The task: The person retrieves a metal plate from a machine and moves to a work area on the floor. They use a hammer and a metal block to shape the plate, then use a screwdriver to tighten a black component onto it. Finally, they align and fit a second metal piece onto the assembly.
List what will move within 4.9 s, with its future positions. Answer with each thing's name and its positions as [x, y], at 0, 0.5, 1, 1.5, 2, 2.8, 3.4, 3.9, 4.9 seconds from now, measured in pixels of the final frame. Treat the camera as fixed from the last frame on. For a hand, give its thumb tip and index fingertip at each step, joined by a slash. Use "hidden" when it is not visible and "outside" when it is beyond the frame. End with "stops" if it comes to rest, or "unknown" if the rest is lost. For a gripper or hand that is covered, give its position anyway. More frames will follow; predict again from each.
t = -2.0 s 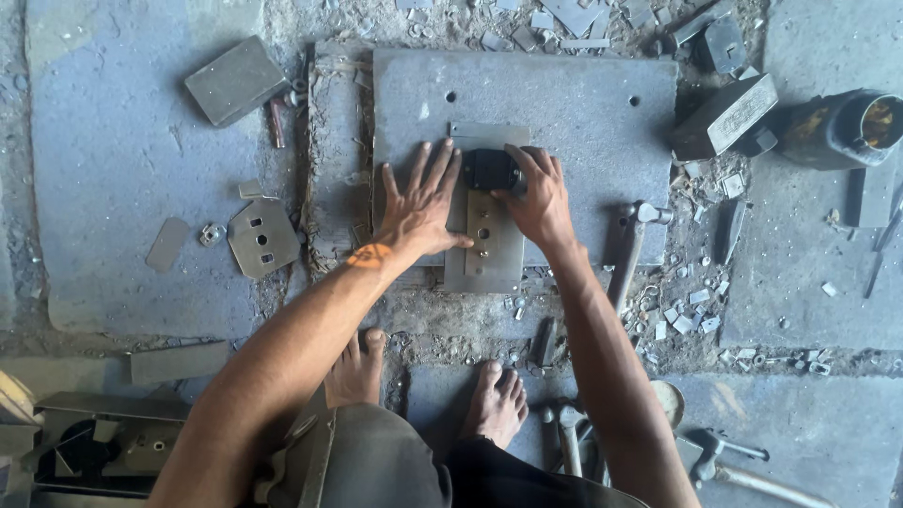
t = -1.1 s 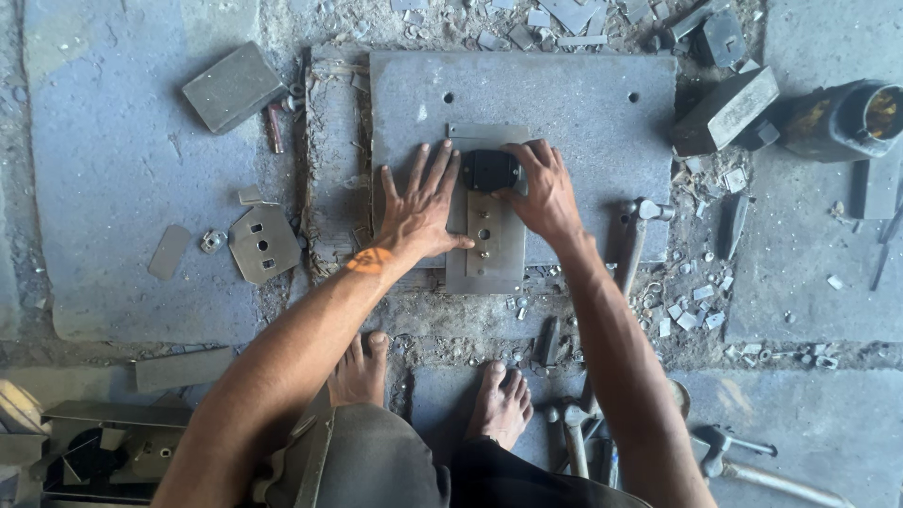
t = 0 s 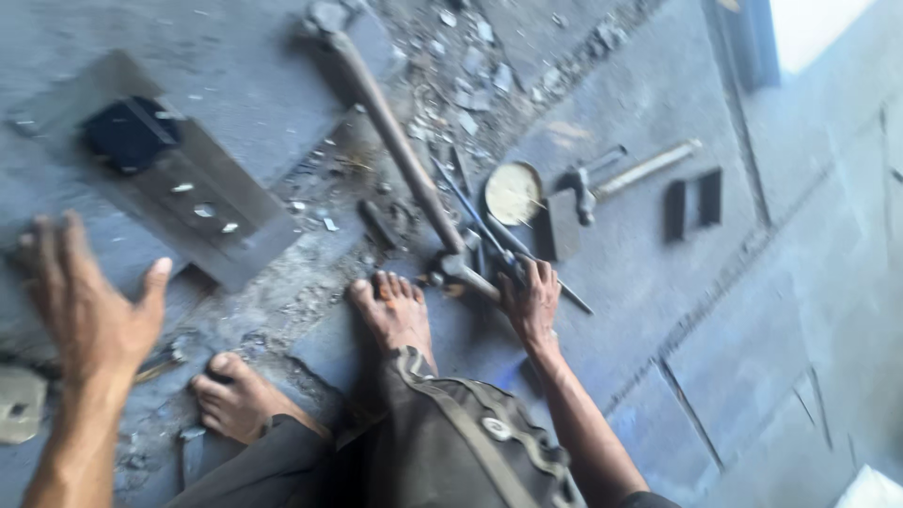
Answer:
rectangular steel base plate with black lock component: [167, 172] [167, 172] [167, 172] [167, 172] [167, 172] [319, 170] [316, 166] [323, 168] [312, 200]
long screwdriver with dark handle: [483, 229] [537, 192] [254, 181] [148, 140] [127, 150] [161, 143] [10, 175] [33, 152] [213, 148]
left hand: [165, 268]/[64, 215] [157, 255]/[98, 219] [230, 167]/[263, 136] [217, 147]/[232, 133] [244, 155]/[268, 151] [400, 223]/[390, 207] [394, 209]/[384, 198] [395, 236]/[382, 226] [351, 148]/[372, 136]
right hand: [509, 277]/[523, 262] [561, 221]/[550, 220] [365, 192]/[346, 150] [224, 117]/[213, 113] [223, 106]/[177, 114] [309, 94]/[299, 84] [239, 119]/[209, 98] [271, 95]/[299, 81] [404, 129]/[412, 101]

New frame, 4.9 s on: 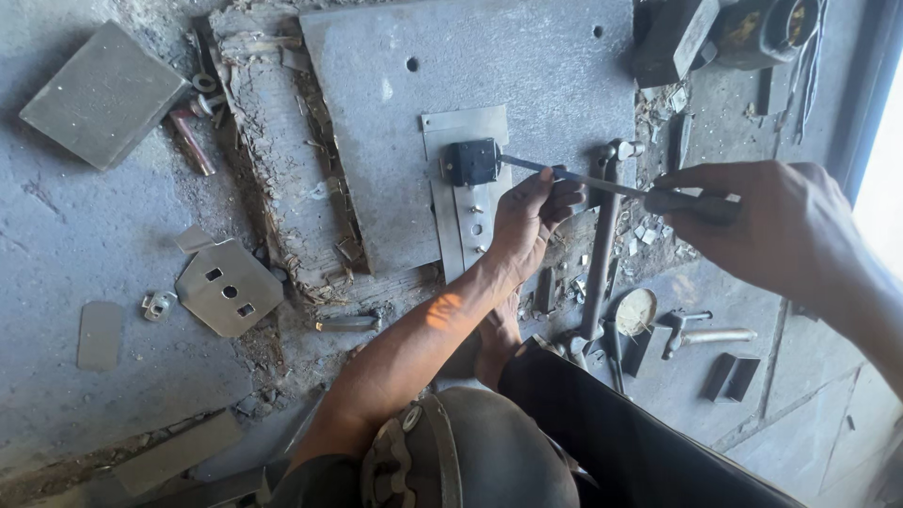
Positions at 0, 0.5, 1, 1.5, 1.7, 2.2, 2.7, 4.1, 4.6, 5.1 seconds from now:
rectangular steel base plate with black lock component: [473, 195] [473, 195] [474, 185] [459, 203] [444, 215] [474, 227] [514, 248] stops
long screwdriver with dark handle: [618, 189] [612, 168] [614, 174] [659, 230] [680, 273] [709, 246] stops
left hand: [545, 175]/[564, 174] [555, 210]/[561, 217] [563, 265]/[551, 240] [447, 242]/[444, 225] [434, 260]/[438, 232] [462, 268]/[449, 263] [428, 295]/[425, 282] [418, 226]/[400, 117] [396, 212]/[366, 104] [363, 233]/[326, 135]
right hand: [667, 215]/[675, 193] [686, 211]/[654, 178] [692, 196]/[687, 189] [691, 278]/[687, 255] [644, 322]/[648, 304] [612, 288]/[623, 273] [503, 346]/[508, 331] [441, 204]/[444, 190] [454, 230]/[458, 220] [538, 327]/[540, 320]

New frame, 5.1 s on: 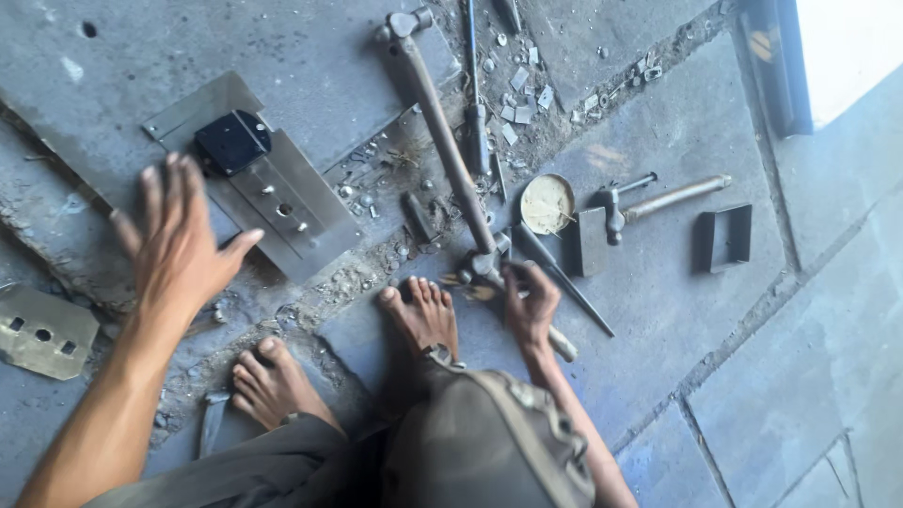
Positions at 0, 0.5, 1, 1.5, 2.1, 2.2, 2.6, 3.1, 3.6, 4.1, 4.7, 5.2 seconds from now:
small shiny metal cam hub: [60, 376] [60, 376] [60, 376] [41, 382] [99, 360] [201, 305] [384, 204] [381, 209] [356, 209] [359, 212] [345, 239] [345, 239]
angular metal plate with three holes and bent tab: [42, 333] [42, 333] [42, 333] [42, 333] [42, 333] [42, 333] [42, 333] [42, 333] [42, 333] [173, 287] [216, 300] [347, 244]
left hand: [259, 233]/[182, 161] [297, 344]/[286, 324] [368, 358]/[362, 341] [115, 314]/[83, 315] [194, 304]/[200, 281] [281, 268]/[264, 251] [401, 208]/[383, 189] [401, 216]/[383, 199] [228, 273]/[165, 276] [238, 288]/[148, 281] [247, 290]/[236, 277] [348, 243]/[337, 224]
right hand: [506, 268]/[508, 260] [532, 239]/[532, 238] [459, 275]/[448, 270] [470, 222]/[464, 212] [485, 229]/[484, 214] [470, 225]/[467, 213] [463, 234]/[456, 222] [475, 224]/[470, 213] [399, 203]/[387, 184] [399, 206]/[390, 188] [413, 224]/[402, 207] [415, 206]/[410, 197]

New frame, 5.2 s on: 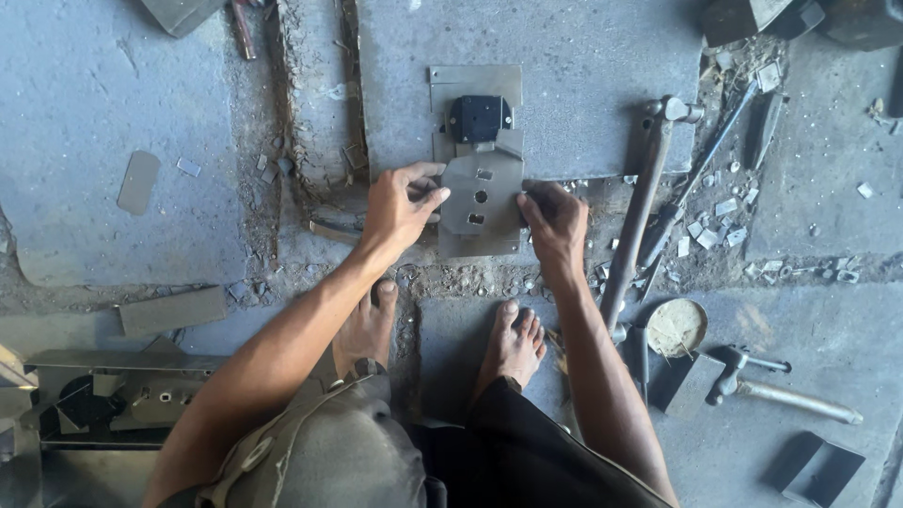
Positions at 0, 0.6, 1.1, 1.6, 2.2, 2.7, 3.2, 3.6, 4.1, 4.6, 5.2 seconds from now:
small shiny metal cam hub: [486, 190] [486, 190] [488, 187] [480, 186] [483, 195] [484, 195] [476, 190] [470, 187] [472, 191] [477, 172] [478, 182]
angular metal plate with three holes and bent tab: [481, 195] [478, 192] [485, 187] [479, 186] [482, 194] [484, 193] [478, 189] [473, 185] [475, 189] [482, 169] [481, 180]
left hand: [444, 191]/[443, 169] [441, 190]/[438, 165] [456, 189]/[431, 164] [452, 182]/[442, 178] [455, 207]/[439, 178] [459, 215]/[428, 170] [451, 202]/[434, 172] [446, 182]/[439, 174] [450, 201]/[422, 161] [451, 163]/[431, 149] [454, 193]/[433, 162]
right hand: [522, 197]/[521, 187] [517, 193]/[519, 180] [517, 191]/[526, 173] [511, 192]/[516, 173] [513, 185]/[517, 183] [512, 178]/[518, 180] [509, 180]/[513, 177] [509, 191]/[514, 180] [509, 181]/[512, 175] [524, 180]/[526, 164] [518, 175]/[521, 172]

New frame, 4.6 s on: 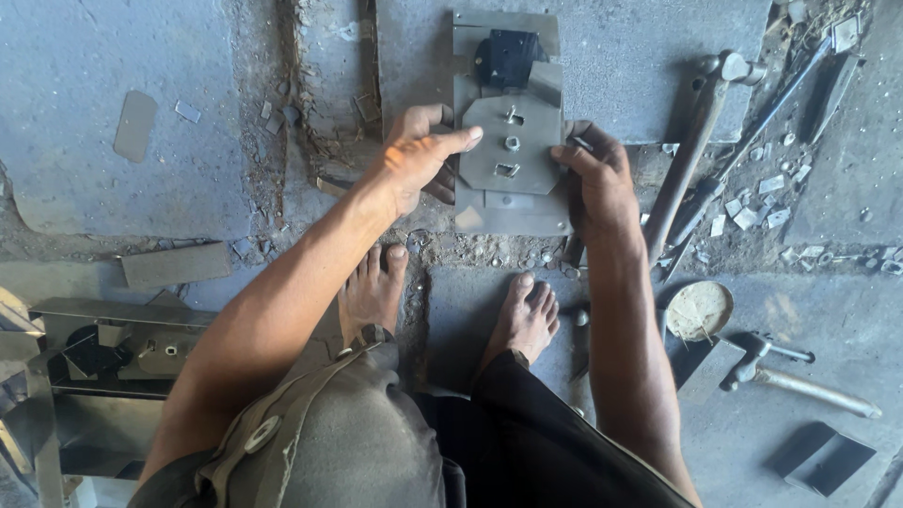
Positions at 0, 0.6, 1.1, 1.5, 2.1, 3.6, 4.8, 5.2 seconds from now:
rectangular steel base plate with black lock component: [509, 121] [506, 127] [504, 130] [503, 133] [496, 134] [503, 145] [509, 153] [511, 158]
small shiny metal cam hub: [511, 144] [507, 155] [504, 160] [503, 162] [495, 166] [502, 178] [508, 183] [512, 188]
angular metal plate with three holes and bent tab: [511, 141] [507, 152] [504, 157] [503, 160] [495, 163] [502, 174] [508, 180] [512, 184]
left hand: [476, 133]/[454, 116] [477, 166]/[456, 131] [474, 153]/[449, 127] [475, 167]/[444, 126] [466, 159]/[451, 140] [474, 166]/[459, 162] [482, 184]/[467, 180] [483, 196]/[459, 166]
right hand: [555, 154]/[557, 137] [547, 149]/[550, 146] [543, 164]/[548, 150] [541, 156]/[545, 151] [536, 171]/[538, 156] [541, 190]/[541, 163] [547, 183]/[547, 172] [548, 177]/[550, 174]

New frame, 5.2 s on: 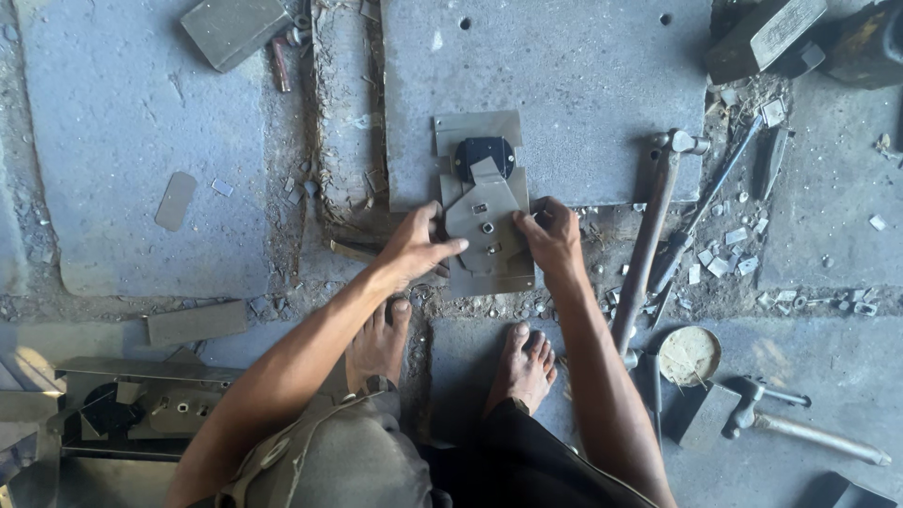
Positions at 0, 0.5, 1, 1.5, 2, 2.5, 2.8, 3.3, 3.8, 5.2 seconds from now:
rectangular steel base plate with black lock component: [484, 202] [482, 196] [483, 189] [479, 190] [477, 192] [473, 192] [469, 191] [469, 190] [469, 188] [469, 181]
small shiny metal cam hub: [487, 227] [482, 221] [484, 219] [479, 220] [477, 221] [473, 221] [468, 220] [468, 220] [468, 219] [467, 212]
angular metal plate with three holes and bent tab: [487, 224] [482, 218] [484, 216] [479, 217] [477, 218] [473, 219] [468, 217] [468, 218] [468, 216] [467, 210]
left hand: [462, 236]/[439, 210] [458, 218]/[446, 219] [461, 215]/[429, 237] [454, 214]/[437, 215] [454, 221]/[437, 224] [449, 211]/[424, 235] [444, 210]/[417, 233] [443, 210]/[416, 238] [436, 207]/[419, 215] [438, 211]/[426, 208]
right hand: [517, 217]/[520, 214] [514, 228]/[517, 209] [517, 224]/[533, 213] [513, 224]/[526, 216] [511, 227]/[521, 221] [505, 232]/[518, 223] stops

